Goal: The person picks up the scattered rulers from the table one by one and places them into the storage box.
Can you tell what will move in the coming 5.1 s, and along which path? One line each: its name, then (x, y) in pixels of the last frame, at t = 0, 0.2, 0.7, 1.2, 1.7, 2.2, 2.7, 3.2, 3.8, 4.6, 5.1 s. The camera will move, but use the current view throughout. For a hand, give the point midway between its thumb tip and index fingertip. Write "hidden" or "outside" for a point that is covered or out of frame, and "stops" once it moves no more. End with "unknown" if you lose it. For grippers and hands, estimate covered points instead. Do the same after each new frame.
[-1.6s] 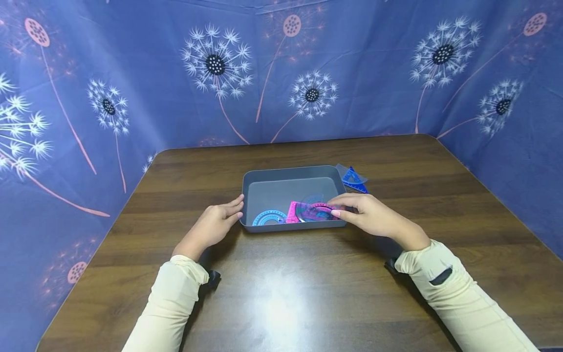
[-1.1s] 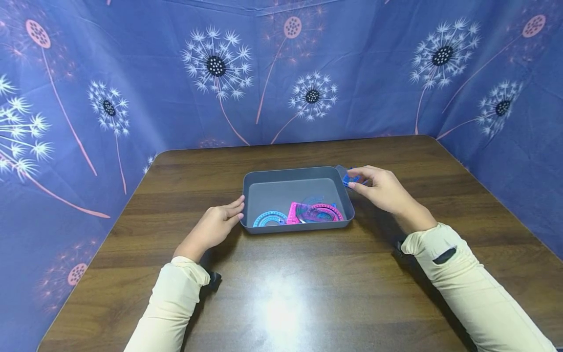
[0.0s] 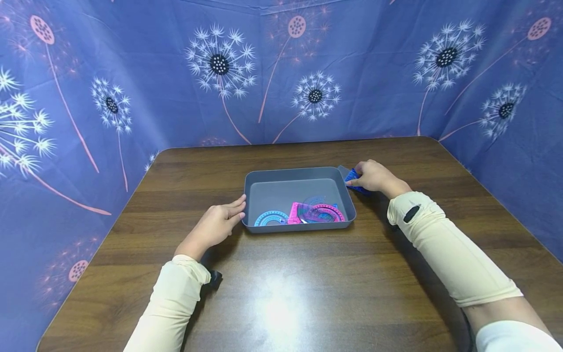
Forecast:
clear bluish protractor: (349, 175) (349, 175) (350, 176) (349, 175) (349, 173) (352, 171) (354, 176) (335, 204) (328, 215) (308, 213) (308, 212)
right hand: (359, 178) (359, 179) (359, 181) (360, 180) (363, 178) (370, 171) (374, 179) (351, 203) (346, 213) (330, 225) (330, 226)

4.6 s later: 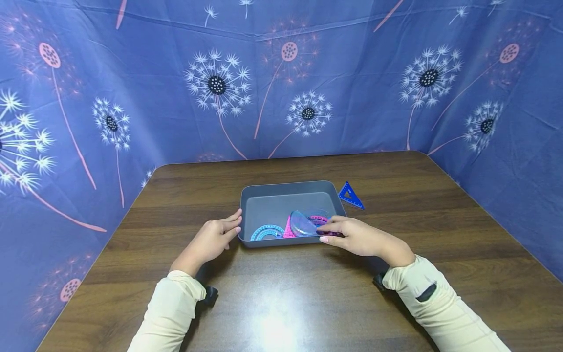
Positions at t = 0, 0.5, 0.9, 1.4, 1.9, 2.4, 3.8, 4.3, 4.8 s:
blue triangle ruler: (350, 197) (350, 197) (350, 197) (350, 197) (348, 196) (348, 194) (350, 196) (351, 201) (363, 200)
right hand: (324, 236) (325, 236) (330, 225) (349, 185) (351, 186) (349, 189) (349, 192) (357, 190) (371, 180)

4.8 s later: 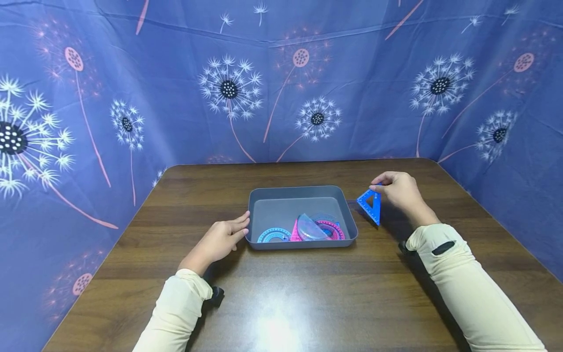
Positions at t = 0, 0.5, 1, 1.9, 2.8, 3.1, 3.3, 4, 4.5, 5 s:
blue triangle ruler: (371, 205) (372, 193) (350, 206) (318, 233) stops
right hand: (380, 186) (394, 183) (373, 201) (338, 232) (335, 243) (335, 242) (338, 235) (356, 196) (362, 203) (363, 207)

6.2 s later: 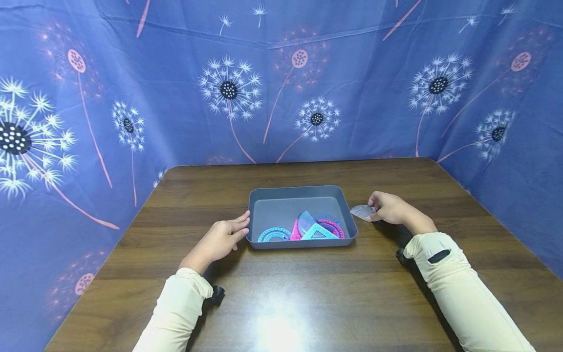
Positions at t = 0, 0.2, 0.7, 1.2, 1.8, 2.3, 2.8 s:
clear purple protractor: (363, 212) (367, 220) (372, 212) (349, 212) (332, 226) (317, 230) (316, 228)
right hand: (375, 215) (379, 222) (382, 207) (358, 205) (341, 220) (331, 232) (329, 236)

